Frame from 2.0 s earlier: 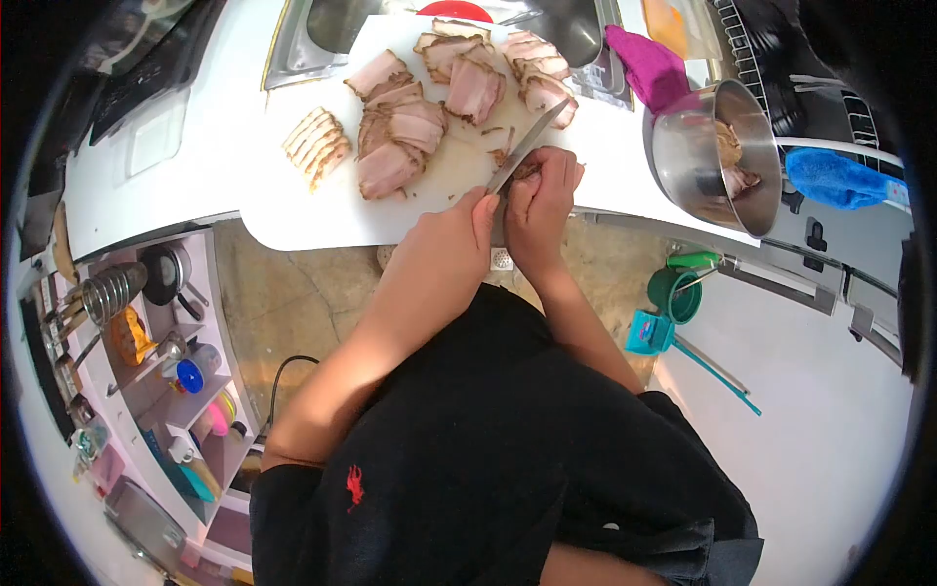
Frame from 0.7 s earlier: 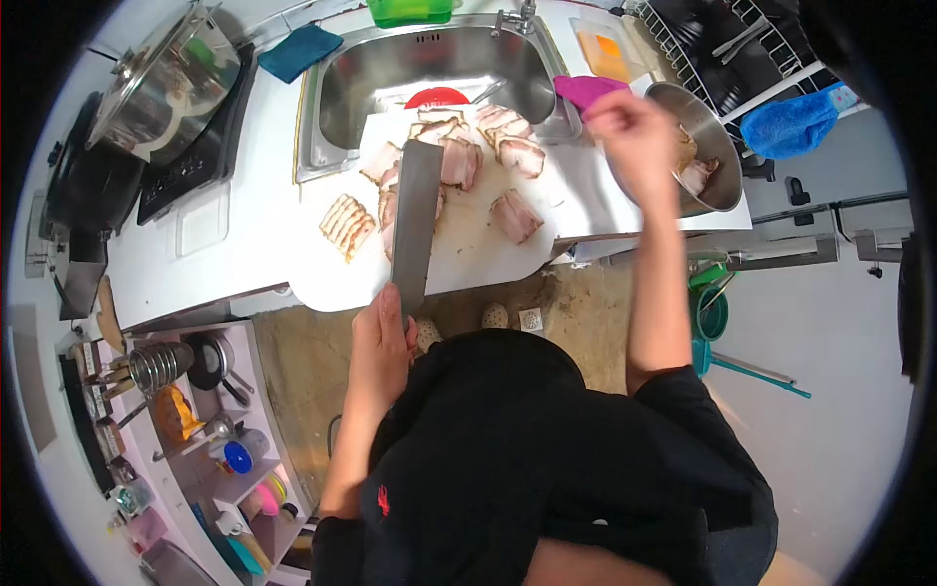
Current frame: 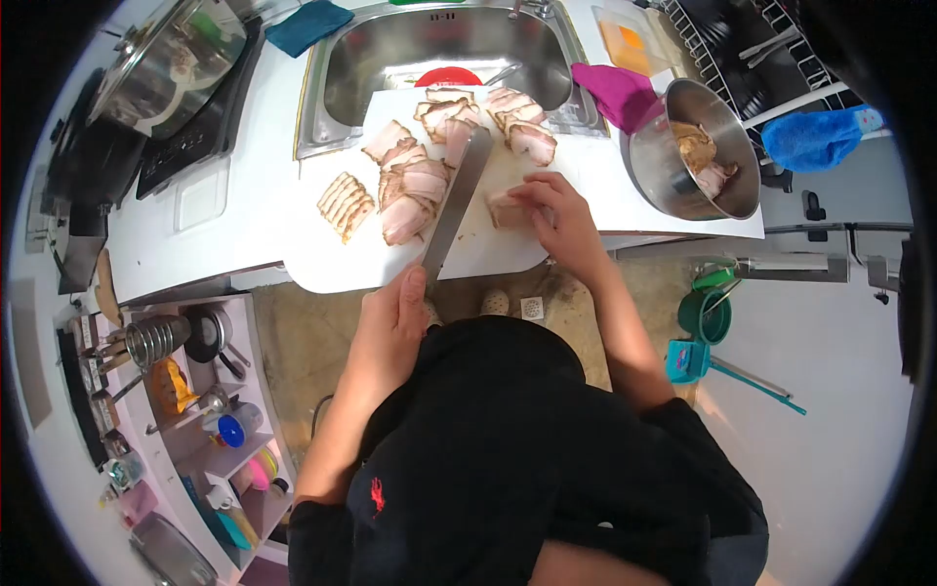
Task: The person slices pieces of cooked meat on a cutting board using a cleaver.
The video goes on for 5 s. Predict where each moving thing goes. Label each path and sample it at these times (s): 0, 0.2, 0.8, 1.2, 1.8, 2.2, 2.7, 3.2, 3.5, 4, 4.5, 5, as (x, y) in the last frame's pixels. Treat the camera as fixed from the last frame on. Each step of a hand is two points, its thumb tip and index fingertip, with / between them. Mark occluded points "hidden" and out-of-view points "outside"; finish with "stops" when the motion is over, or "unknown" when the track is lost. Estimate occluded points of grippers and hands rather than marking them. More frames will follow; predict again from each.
steel cleaver: (452, 217) (463, 220) (487, 245) (486, 242) (494, 232) (514, 207) (489, 243) (520, 197) (487, 236) (508, 209) stops
chunk of cooked pork belly: (509, 208) (509, 202) (491, 192) stops
left hand: (415, 265)/(431, 289) (432, 270)/(439, 264) (455, 301)/(452, 265) (456, 298)/(454, 265) (473, 286)/(460, 251) (498, 253)/(479, 224) (469, 300)/(450, 259) (501, 245)/(487, 211) (470, 285)/(452, 251) (487, 254)/(470, 229) (492, 242)/(474, 218) (488, 245)/(468, 221)
right hand: (520, 211)/(520, 187) (525, 210)/(532, 174) (502, 233)/(521, 189) (501, 225)/(518, 187) (499, 228)/(520, 185) (497, 226)/(517, 188) (500, 217)/(517, 184) (498, 224)/(518, 189) (497, 223)/(519, 185) (494, 226)/(519, 186) (488, 222)/(517, 183) (497, 215)/(517, 179)

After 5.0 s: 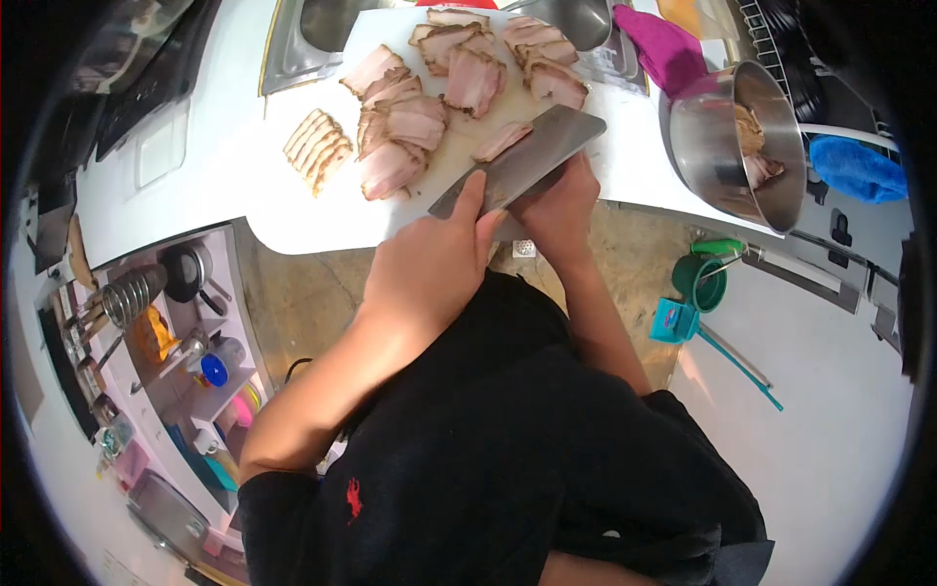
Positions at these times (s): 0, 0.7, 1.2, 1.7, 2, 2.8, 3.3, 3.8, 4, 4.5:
steel cleaver: (518, 166) (512, 169) (516, 160) (512, 150) (494, 143) (496, 211) (534, 174) (506, 188) (549, 158) (525, 170)
chunk of cooked pork belly: (505, 144) hidden hidden (524, 172) (516, 157) (505, 148) stops
left hand: (493, 218)/(470, 180) (481, 220)/(458, 185) (480, 212)/(460, 178) (478, 194)/(465, 171) (457, 185)/(442, 193) (455, 273)/(441, 221) (491, 225)/(480, 184) (459, 247)/(446, 207) (510, 208)/(488, 172) (485, 223)/(465, 186)

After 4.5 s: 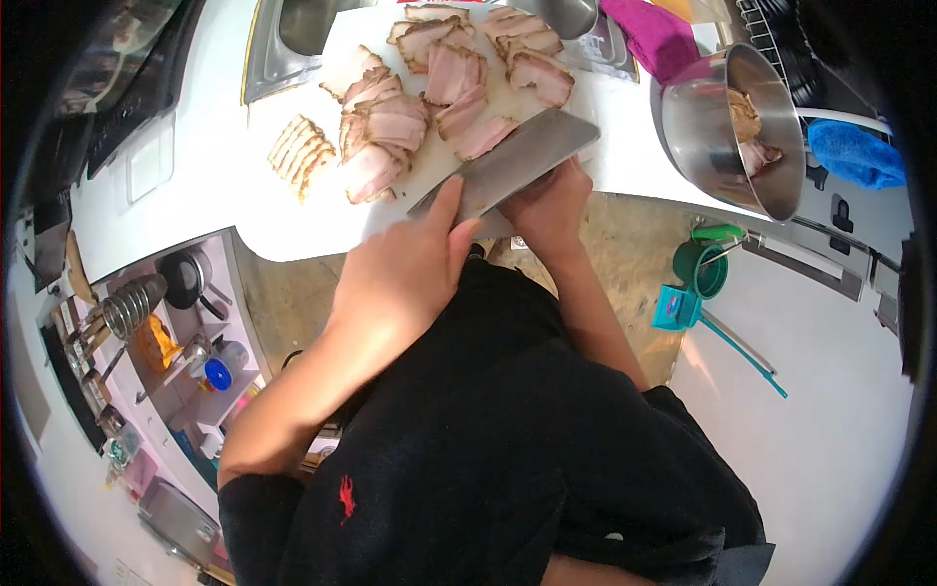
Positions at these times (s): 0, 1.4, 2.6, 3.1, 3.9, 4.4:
steel cleaver: (508, 167) (507, 158) (487, 137) (502, 189) (490, 205) (489, 196)
chunk of cooked pork belly: (489, 138) hidden (503, 153) (508, 141) (502, 142) (498, 139)
left hand: (468, 224)/(448, 186) (469, 209)/(445, 172) (453, 198)/(433, 192) (444, 255)/(443, 206) (449, 273)/(430, 224) (457, 262)/(429, 215)

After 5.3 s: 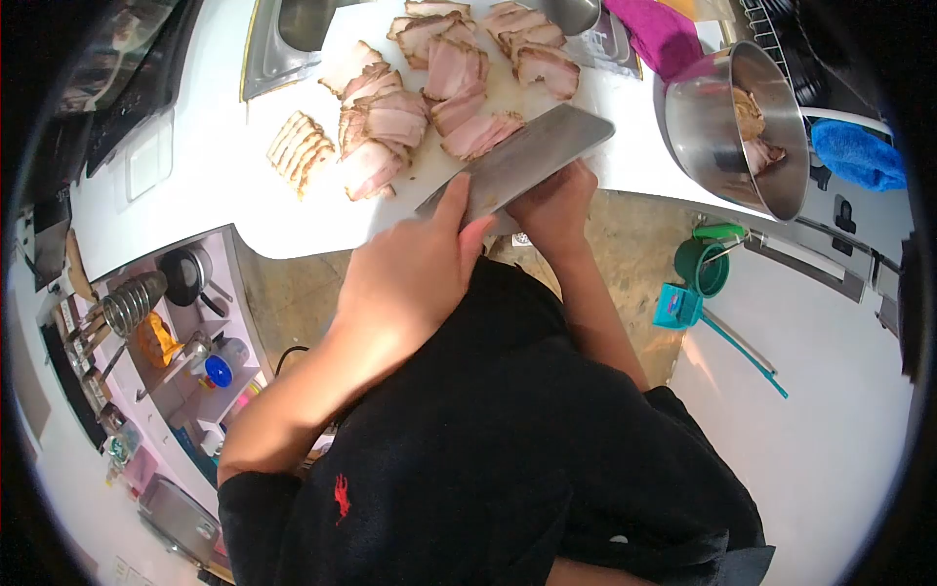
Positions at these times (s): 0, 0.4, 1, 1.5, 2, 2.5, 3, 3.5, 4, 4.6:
steel cleaver: (518, 166) (480, 188) (485, 180) (473, 185) (482, 172) (494, 152) (493, 138) (433, 163) (350, 156) (327, 193)
bunch of thin pork slices: (464, 126) (464, 126) (464, 126) (464, 126) (464, 126) (464, 126) (464, 126) (464, 126) (464, 126) (441, 102)
left hand: (484, 224)/(455, 184) (443, 253)/(415, 208) (450, 238)/(420, 205) (429, 243)/(408, 203) (444, 223)/(422, 182) (450, 201)/(434, 173) (450, 191)/(434, 172) (379, 178)/(405, 222) (294, 188)/(360, 225) (277, 244)/(348, 272)
right hand: (490, 180)/(517, 139) (487, 178)/(520, 132) (485, 175)/(516, 132) (488, 172)/(520, 131) (482, 173)/(519, 126) (487, 171)/(516, 130) (490, 170)/(519, 145) (496, 183)/(527, 157) (508, 174)/(534, 136) (484, 88)/(492, 58)

